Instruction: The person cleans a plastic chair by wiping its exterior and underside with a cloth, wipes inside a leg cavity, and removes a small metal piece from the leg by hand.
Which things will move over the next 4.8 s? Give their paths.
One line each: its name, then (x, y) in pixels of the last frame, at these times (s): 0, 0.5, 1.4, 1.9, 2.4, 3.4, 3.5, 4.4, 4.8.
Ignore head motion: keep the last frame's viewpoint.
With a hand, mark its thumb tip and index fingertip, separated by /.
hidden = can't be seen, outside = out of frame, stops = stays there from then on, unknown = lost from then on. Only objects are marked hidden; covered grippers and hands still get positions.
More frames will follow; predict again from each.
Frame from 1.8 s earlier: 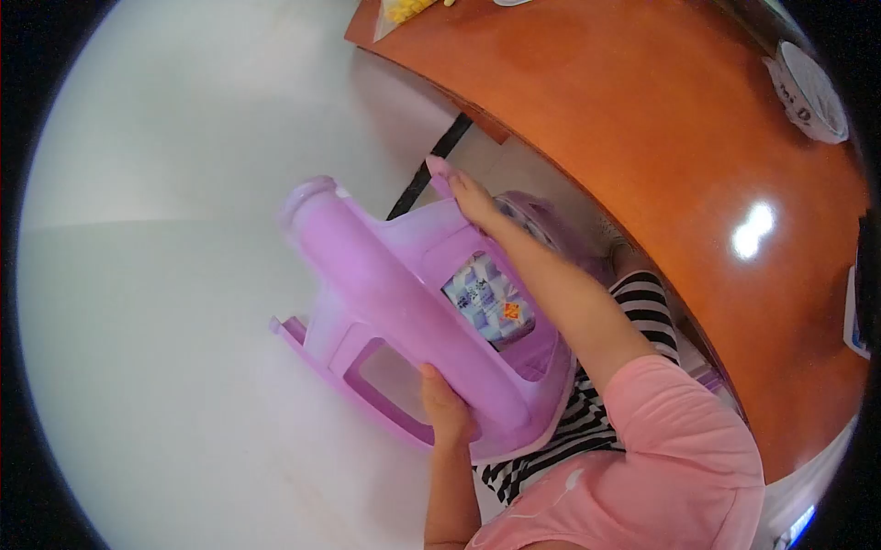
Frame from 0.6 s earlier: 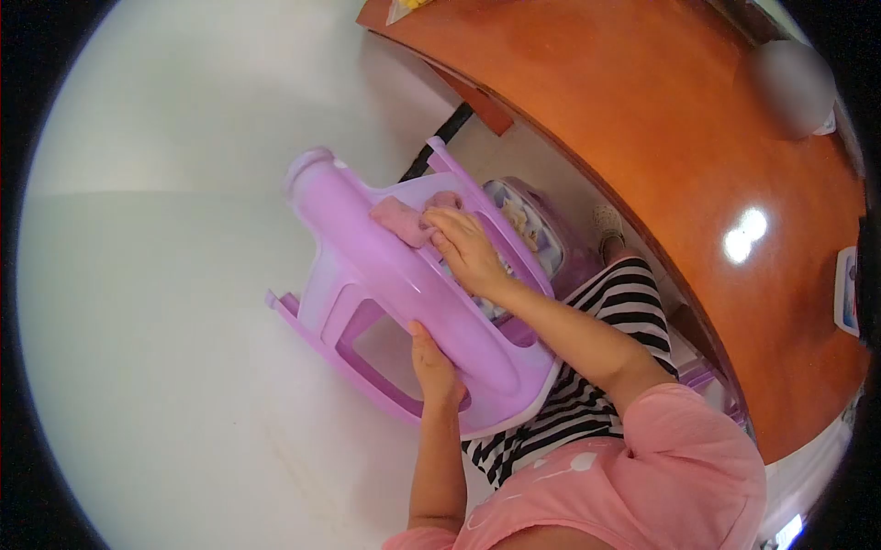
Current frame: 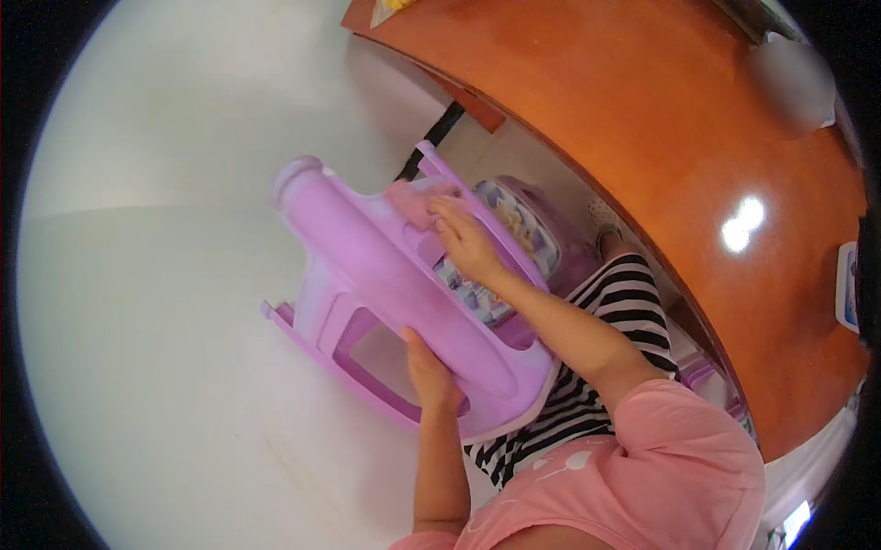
purple plastic stool: (410, 300) (415, 296) (406, 301) (407, 304) (394, 305) (387, 330) (387, 332) (384, 362) (387, 365)
pink cloth: (417, 202) (468, 204) (395, 224) (413, 205) (497, 337) (378, 311) (356, 231) (409, 312) (389, 273)
left hand: (400, 329)/(425, 314) (405, 320)/(430, 305) (409, 328)/(430, 312) (408, 328)/(434, 308) (393, 327)/(423, 306) (412, 341)/(446, 307) (412, 349)/(445, 314) (404, 373)/(458, 330) (414, 378)/(467, 340)
right hand: (437, 225)/(430, 206) (482, 229)/(481, 219) (421, 255)/(418, 235) (419, 233)/(419, 225) (507, 373)/(504, 357) (406, 327)/(377, 289) (349, 261)/(316, 235) (438, 331)/(402, 285) (404, 288)/(374, 229)

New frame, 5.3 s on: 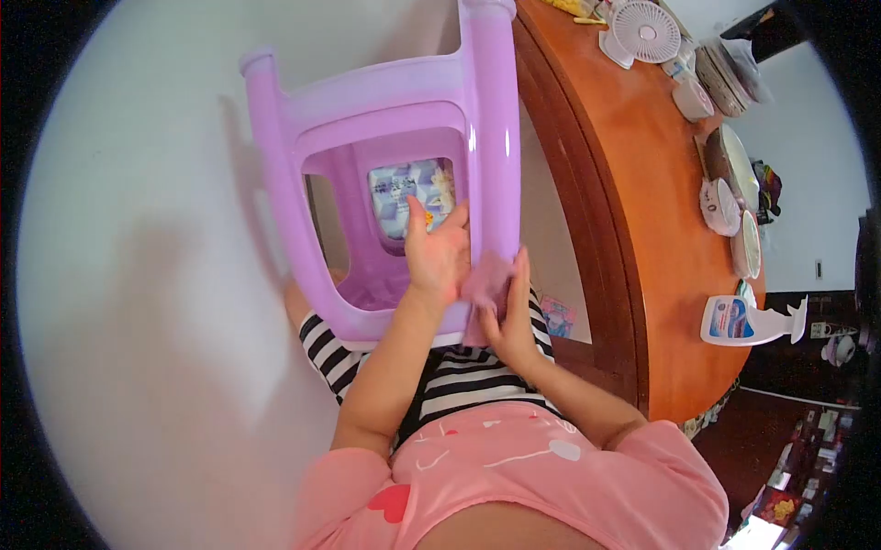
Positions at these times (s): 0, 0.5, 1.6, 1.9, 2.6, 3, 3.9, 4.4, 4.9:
purple plastic stool: (396, 179) (376, 165) (379, 160) (387, 169) (387, 173) (395, 173) (396, 181) (395, 178) (396, 174)
pink cloth: (489, 286) (451, 243) (518, 215) (474, 35) (472, 23) (489, 19) (499, 2) (492, 23) (515, 20)
left hand: (411, 195)/(493, 193) (405, 168)/(466, 176) (444, 195)/(466, 192) (468, 205)/(476, 218) (474, 219)/(474, 228) (480, 228)/(476, 234) stops
right hand: (485, 304)/(518, 254) (450, 275)/(476, 223) (488, 246)/(493, 205) (460, 55)/(463, 21) (470, 50)/(478, 15) (470, 35)/(478, 1) outside outside outside

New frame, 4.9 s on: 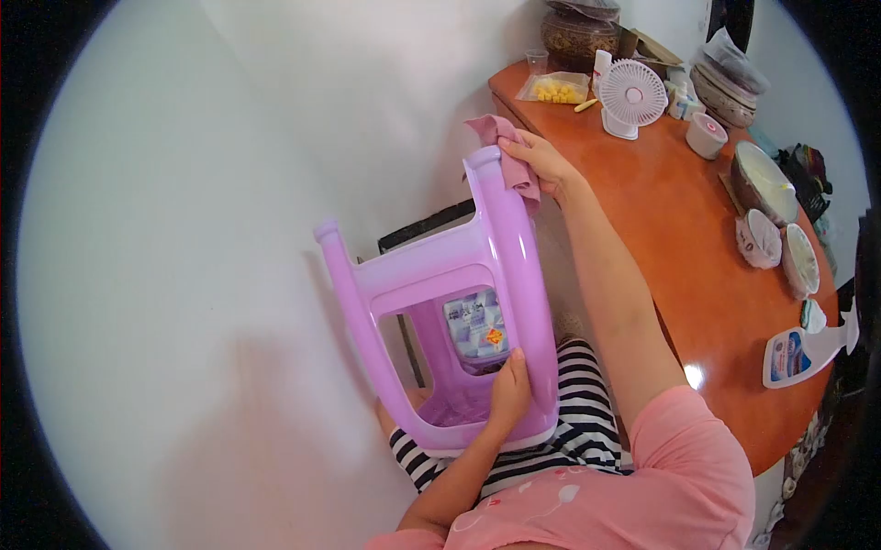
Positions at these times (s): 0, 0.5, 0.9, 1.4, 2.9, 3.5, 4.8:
purple plastic stool: (449, 313) (465, 299) (471, 296) (473, 299) (473, 296) (472, 304) (467, 301)
pink cloth: (507, 157) (506, 160) (520, 174) (522, 189) (504, 182) (552, 163) (507, 168)
left hand: (516, 350)/(524, 351) (513, 353)/(523, 366) (510, 355)/(520, 368) (509, 352)/(521, 363) (514, 348)/(523, 364) stops
right hand: (498, 139)/(488, 139) (509, 142)/(493, 141) (532, 157)/(519, 153) (525, 192)/(515, 187) (510, 187)/(510, 166) (485, 162)/(495, 149) (501, 143)/(486, 145)

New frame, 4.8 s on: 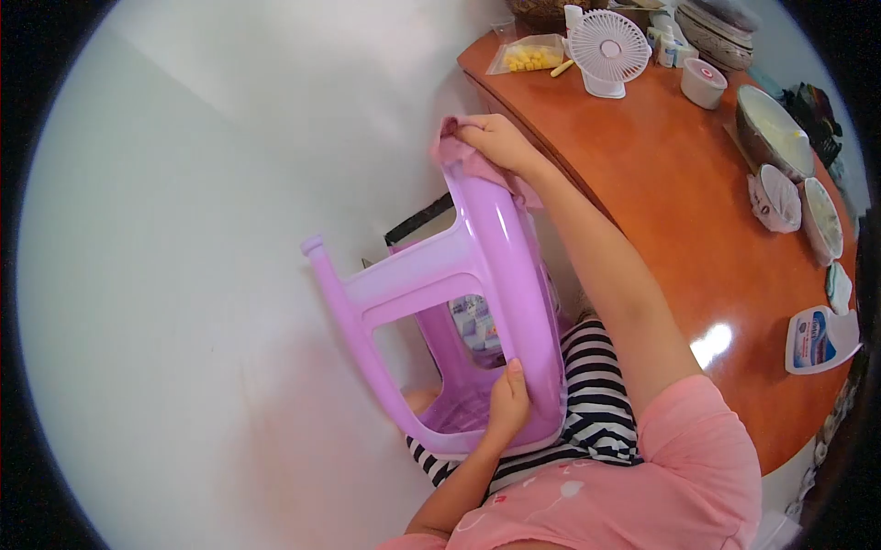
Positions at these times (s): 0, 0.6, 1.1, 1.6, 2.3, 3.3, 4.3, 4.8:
purple plastic stool: (452, 305) (459, 297) (460, 303) (464, 299) (468, 296) (450, 303) (436, 334) (443, 330)
pink cloth: (471, 157) (523, 154) (505, 255) (510, 188) (526, 194) (531, 211) (430, 249) (445, 223)
left hand: (514, 361)/(524, 368) (507, 360)/(519, 366) (491, 354)/(510, 365) (496, 357)/(514, 365) (499, 359)/(516, 365) (501, 357)/(516, 361) (506, 350)/(523, 349) (517, 328)/(527, 324)
right hand: (457, 131)/(444, 136) (537, 125)/(518, 130) (510, 268)/(506, 233) (507, 197)/(504, 204) (511, 200)/(509, 190) (533, 221)/(529, 221) (448, 264)/(434, 228) (460, 226)/(446, 190)

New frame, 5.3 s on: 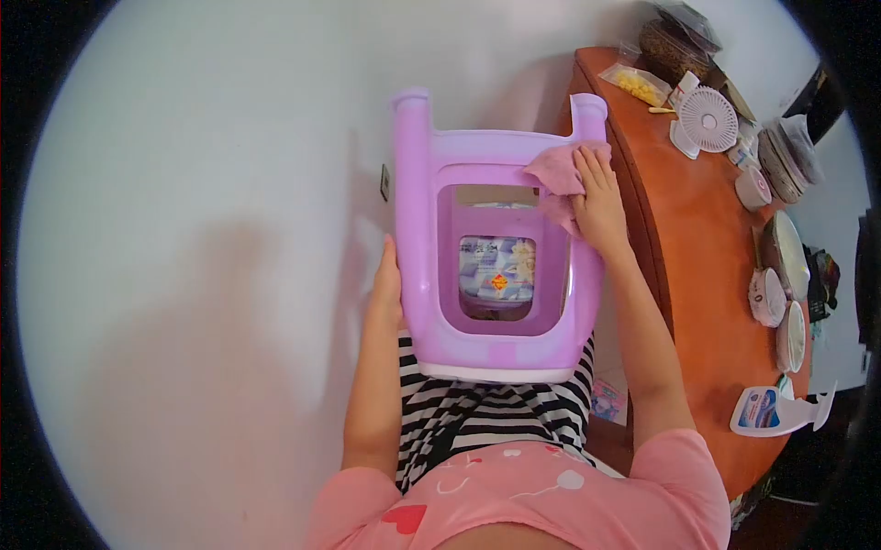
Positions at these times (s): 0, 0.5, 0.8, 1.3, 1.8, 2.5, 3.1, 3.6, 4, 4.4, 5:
purple plastic stool: (496, 247) (522, 249) (526, 227) (532, 255) (525, 249) (534, 258) (539, 252) (524, 249) (529, 247) (522, 243) (512, 252)
pink cloth: (562, 179) (492, 144) (439, 296) (528, 101) (569, 180) (580, 191) (620, 245) (588, 185) (562, 213) (623, 128) (538, 145)
left hand: (394, 236)/(420, 239) (450, 227)/(480, 237) (453, 232)/(475, 229) (472, 254)/(497, 255) (444, 243)/(473, 250) (445, 252)/(472, 253) (439, 256)/(466, 255) (447, 249)/(479, 253) (446, 245)/(478, 245) (448, 250)/(480, 256) (452, 256)/(479, 257)
right hand: (582, 189)/(581, 154) (471, 133)/(478, 100) (464, 283)/(458, 231) (496, 72)/(513, 46) (560, 203)/(552, 168) (525, 199)/(525, 166) (653, 231)/(653, 212) (561, 199)/(570, 172) (521, 240)/(501, 216) (648, 101)/(636, 71) (480, 186)/(496, 153)

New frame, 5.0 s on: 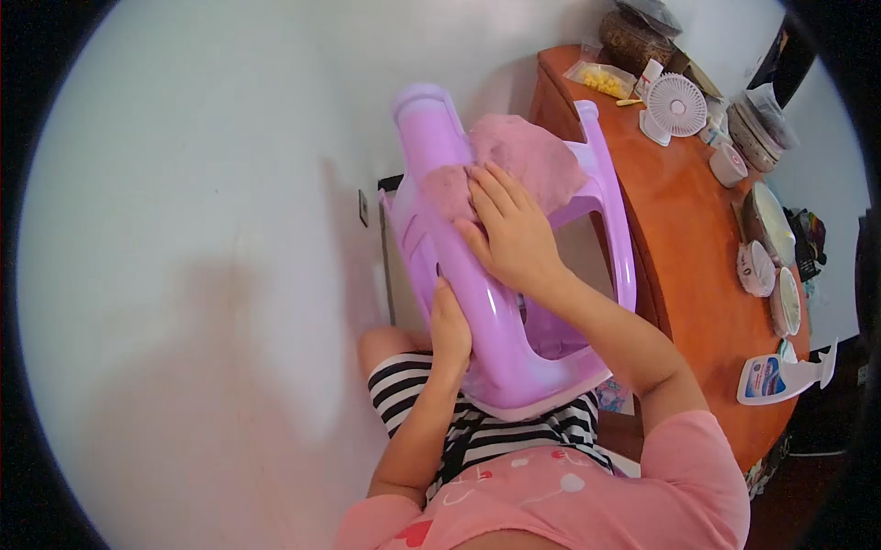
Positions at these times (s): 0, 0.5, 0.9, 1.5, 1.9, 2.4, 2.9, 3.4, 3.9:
purple plastic stool: (498, 268) (500, 256) (506, 264) (506, 266) (501, 258) (509, 259) (519, 261) (510, 263) (517, 265)
pink cloth: (512, 162) (505, 212) (562, 114) (493, 191) (547, 285) (460, 193) (521, 167) (603, 175) (617, 130)
left hand: (440, 281)/(467, 276) (427, 279)/(458, 272) (429, 278)/(458, 274) (429, 272)/(460, 268) (415, 278)/(446, 274) (428, 280)/(457, 275) (432, 279)/(457, 279) (410, 283)/(438, 288) (416, 281)/(444, 283)
right hand: (459, 211)/(471, 175) (495, 271)/(487, 252) (572, 99)/(569, 74) (488, 221)/(481, 203) (530, 231)/(518, 225) (454, 180)/(450, 151) (522, 151)/(514, 137) (587, 169)/(575, 161) (616, 139)/(604, 120)

